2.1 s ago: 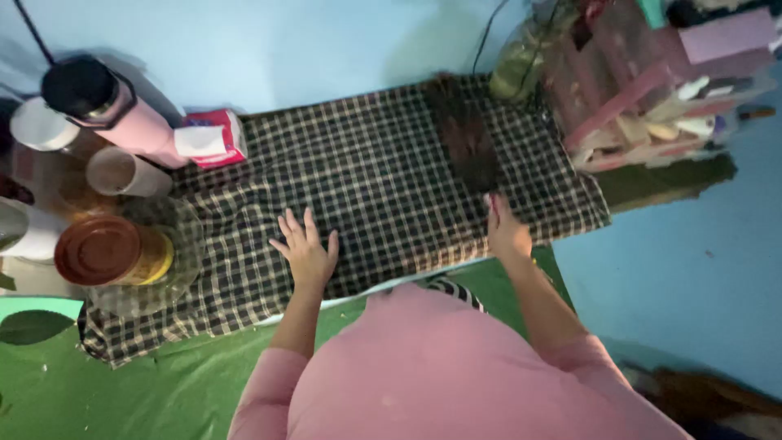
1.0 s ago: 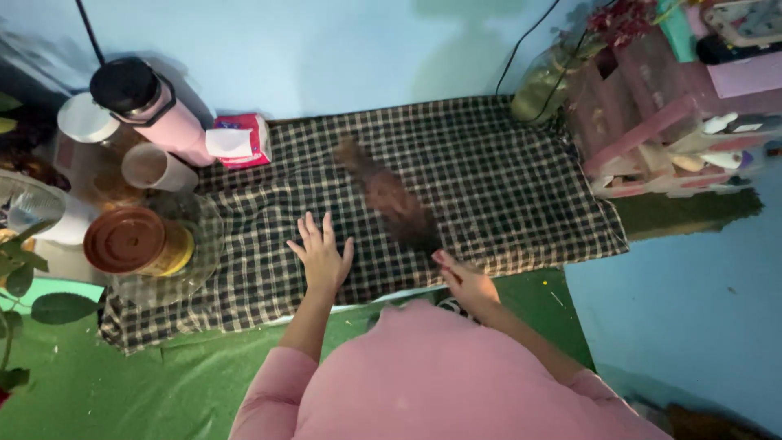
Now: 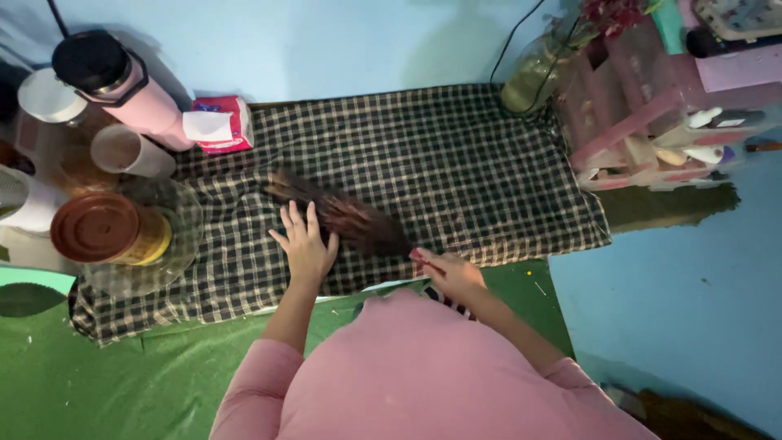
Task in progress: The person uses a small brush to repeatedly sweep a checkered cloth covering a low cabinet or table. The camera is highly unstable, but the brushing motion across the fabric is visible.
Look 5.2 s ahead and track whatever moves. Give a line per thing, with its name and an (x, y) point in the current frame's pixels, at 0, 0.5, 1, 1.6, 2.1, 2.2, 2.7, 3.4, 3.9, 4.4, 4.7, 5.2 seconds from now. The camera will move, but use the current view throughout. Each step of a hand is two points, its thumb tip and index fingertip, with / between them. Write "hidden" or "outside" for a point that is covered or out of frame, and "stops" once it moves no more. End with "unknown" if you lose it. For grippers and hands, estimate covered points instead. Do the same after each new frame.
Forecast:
brown feather duster with red handle: (358, 225) (499, 161) (425, 189) (408, 233) (432, 195) (423, 211) (429, 193) (410, 230) (502, 141) (527, 133) (458, 195) (500, 157)
left hand: (332, 231)/(310, 202) (335, 229)/(313, 203) (331, 229)/(307, 201) (350, 227)/(326, 200) (389, 233)/(365, 212) (390, 233)/(365, 214) (390, 233)/(367, 212) (387, 232)/(367, 214) (392, 225)/(371, 205) (393, 225)/(370, 205) (394, 227)/(369, 202) (441, 283)/(408, 252)
right hand: (423, 270)/(425, 262) (504, 232)/(510, 223) (492, 238)/(487, 224) (488, 265)/(472, 248) (489, 252)/(483, 231) (493, 254)/(485, 235) (487, 250)/(479, 233) (485, 268)/(485, 259) (524, 211)/(525, 200) (566, 197)/(563, 184) (520, 247)/(512, 228) (535, 224)/(538, 211)

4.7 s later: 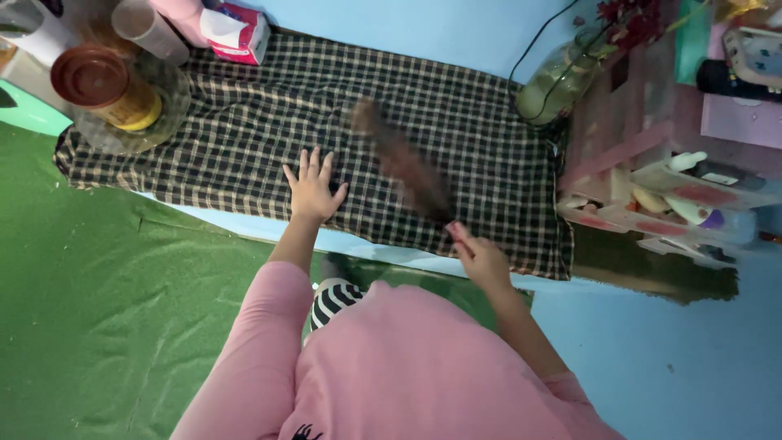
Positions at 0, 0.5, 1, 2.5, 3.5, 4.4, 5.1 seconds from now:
brown feather duster with red handle: (415, 177) (465, 153) (440, 147) (443, 206) (400, 227) (416, 221) (332, 205)
left hand: (345, 186)/(329, 154) (354, 248)/(329, 206) (340, 258)/(308, 212) (420, 259)/(408, 206) (415, 276)/(404, 223) (306, 323)/(291, 265) (163, 386)/(118, 345)
right hand: (456, 248)/(456, 227) (476, 230)/(484, 219) (478, 214)/(480, 198) (496, 275)/(499, 256) (458, 295)/(456, 273) (427, 301)/(437, 279) (349, 278)/(356, 259)

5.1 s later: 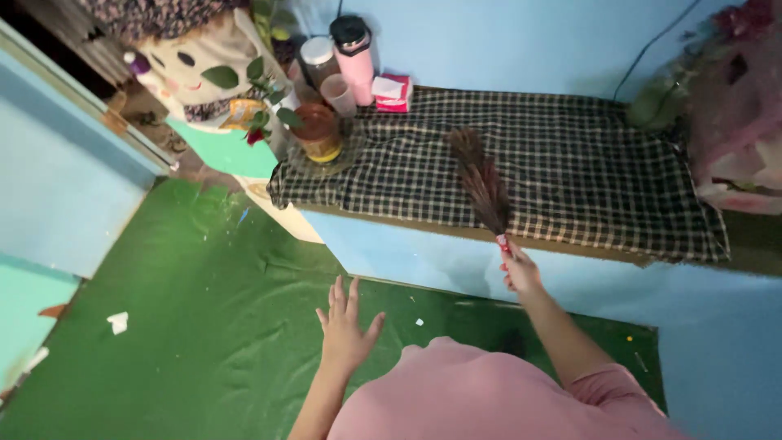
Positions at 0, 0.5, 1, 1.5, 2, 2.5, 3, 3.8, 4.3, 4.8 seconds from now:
brown feather duster with red handle: (485, 193) (424, 209) (441, 192) (594, 154) (439, 201) (492, 154) (536, 215) (529, 145) (423, 171) (449, 160)
left hand: (383, 318)/(356, 279) (366, 335)/(335, 296) (388, 295)/(359, 260) (447, 264)/(417, 229) (451, 278)/(411, 249) (417, 289)/(378, 260) (428, 294)/(412, 248) (420, 285)/(390, 252) (408, 318)/(361, 302) (406, 306)/(368, 275)
right hand: (506, 252)/(507, 240) (465, 271)/(468, 250) (481, 248)/(482, 234) (580, 200)/(579, 198) (491, 258)/(483, 240) (499, 215)/(501, 210) (520, 292)/(530, 283) (527, 214)/(541, 196) (435, 244)/(439, 215) (479, 215)/(478, 195)

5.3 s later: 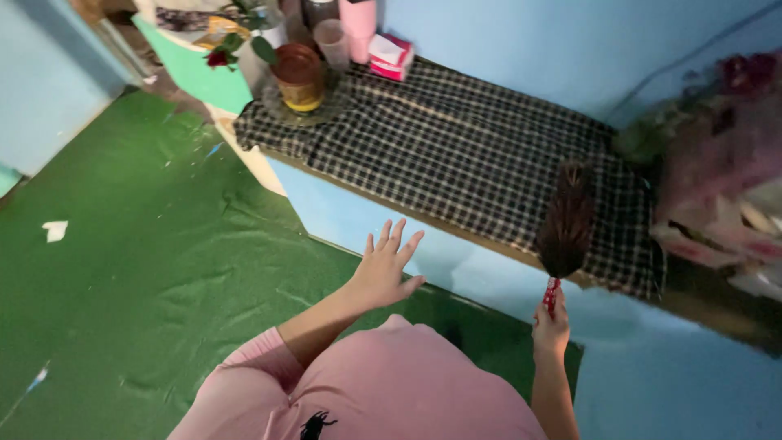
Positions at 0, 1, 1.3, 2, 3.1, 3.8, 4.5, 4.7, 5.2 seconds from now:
brown feather duster with red handle: (566, 232) (371, 187) (358, 166) (567, 206) (406, 184) (516, 150) (624, 280) (612, 259) (434, 164)
left hand: (421, 281)/(421, 231) (369, 307)/(331, 274) (351, 324)/(306, 299) (398, 284)/(388, 236) (386, 292)/(355, 254) (379, 283)/(349, 246) (455, 310)/(458, 261) (447, 298)/(445, 251) (370, 297)/(334, 265)
right hand: (541, 307)/(557, 290) (417, 256)/(413, 231) (408, 234)/(403, 211) (547, 275)/(564, 264) (437, 261)/(434, 235) (518, 209)/(526, 198) (591, 344)/(613, 337) (572, 320)/(595, 311) (443, 240)/(448, 216)

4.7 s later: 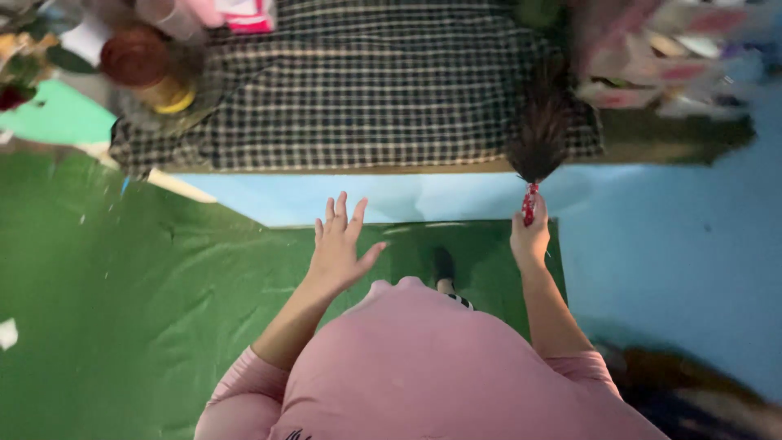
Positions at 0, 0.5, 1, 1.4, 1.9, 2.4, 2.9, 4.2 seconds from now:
brown feather duster with red handle: (540, 134) (324, 102) (271, 111) (432, 70) (546, 132) (456, 92) (279, 133) (544, 139)
left hand: (383, 248)/(363, 199) (302, 280)/(247, 264) (284, 307)/(224, 310) (322, 240)/(279, 208) (394, 226)/(377, 176) (329, 248)/(289, 214) (308, 300)/(253, 297) (391, 240)/(373, 192)
right hand: (518, 211)/(538, 193) (368, 181)/(363, 153) (339, 164)/(330, 142) (450, 146)/(456, 126) (533, 214)/(550, 197) (441, 168)/(457, 148) (343, 203)/(336, 177) (517, 214)/(535, 200)

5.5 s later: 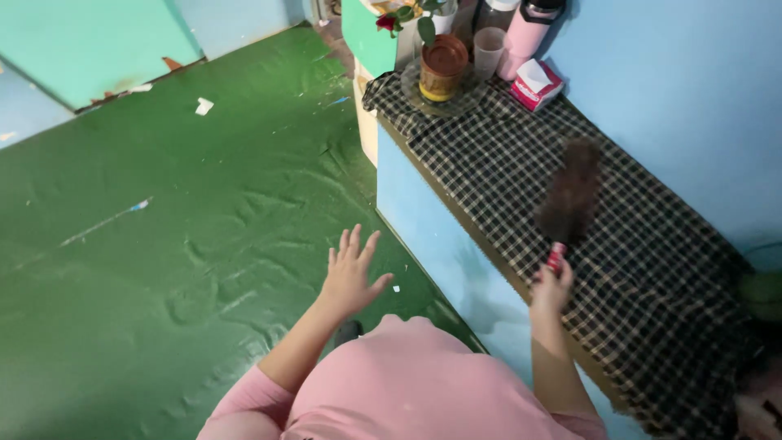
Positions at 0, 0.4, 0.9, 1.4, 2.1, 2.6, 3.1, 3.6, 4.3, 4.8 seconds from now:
brown feather duster with red handle: (568, 204) (640, 306) (629, 334) (535, 230) (679, 271) (678, 358) (591, 273) (457, 189) (567, 222) (638, 328)
left hand: (391, 277)/(376, 231) (406, 269)/(414, 222) (417, 286)/(431, 245) (439, 292)/(441, 245) (442, 280)/(439, 234) (441, 299)/(454, 255) (409, 282)/(417, 239) (377, 288)/(361, 245) (389, 281)/(384, 234) (406, 287)/(419, 243)
right hand: (545, 265)/(562, 257) (579, 349)/(599, 349) (559, 371)/(581, 375) (508, 309)/(524, 292) (634, 340)/(651, 332) (596, 408)/(623, 408) (533, 337)/(556, 326) (457, 272)/(467, 247) (540, 292)/(559, 281) (578, 377)/(603, 378)

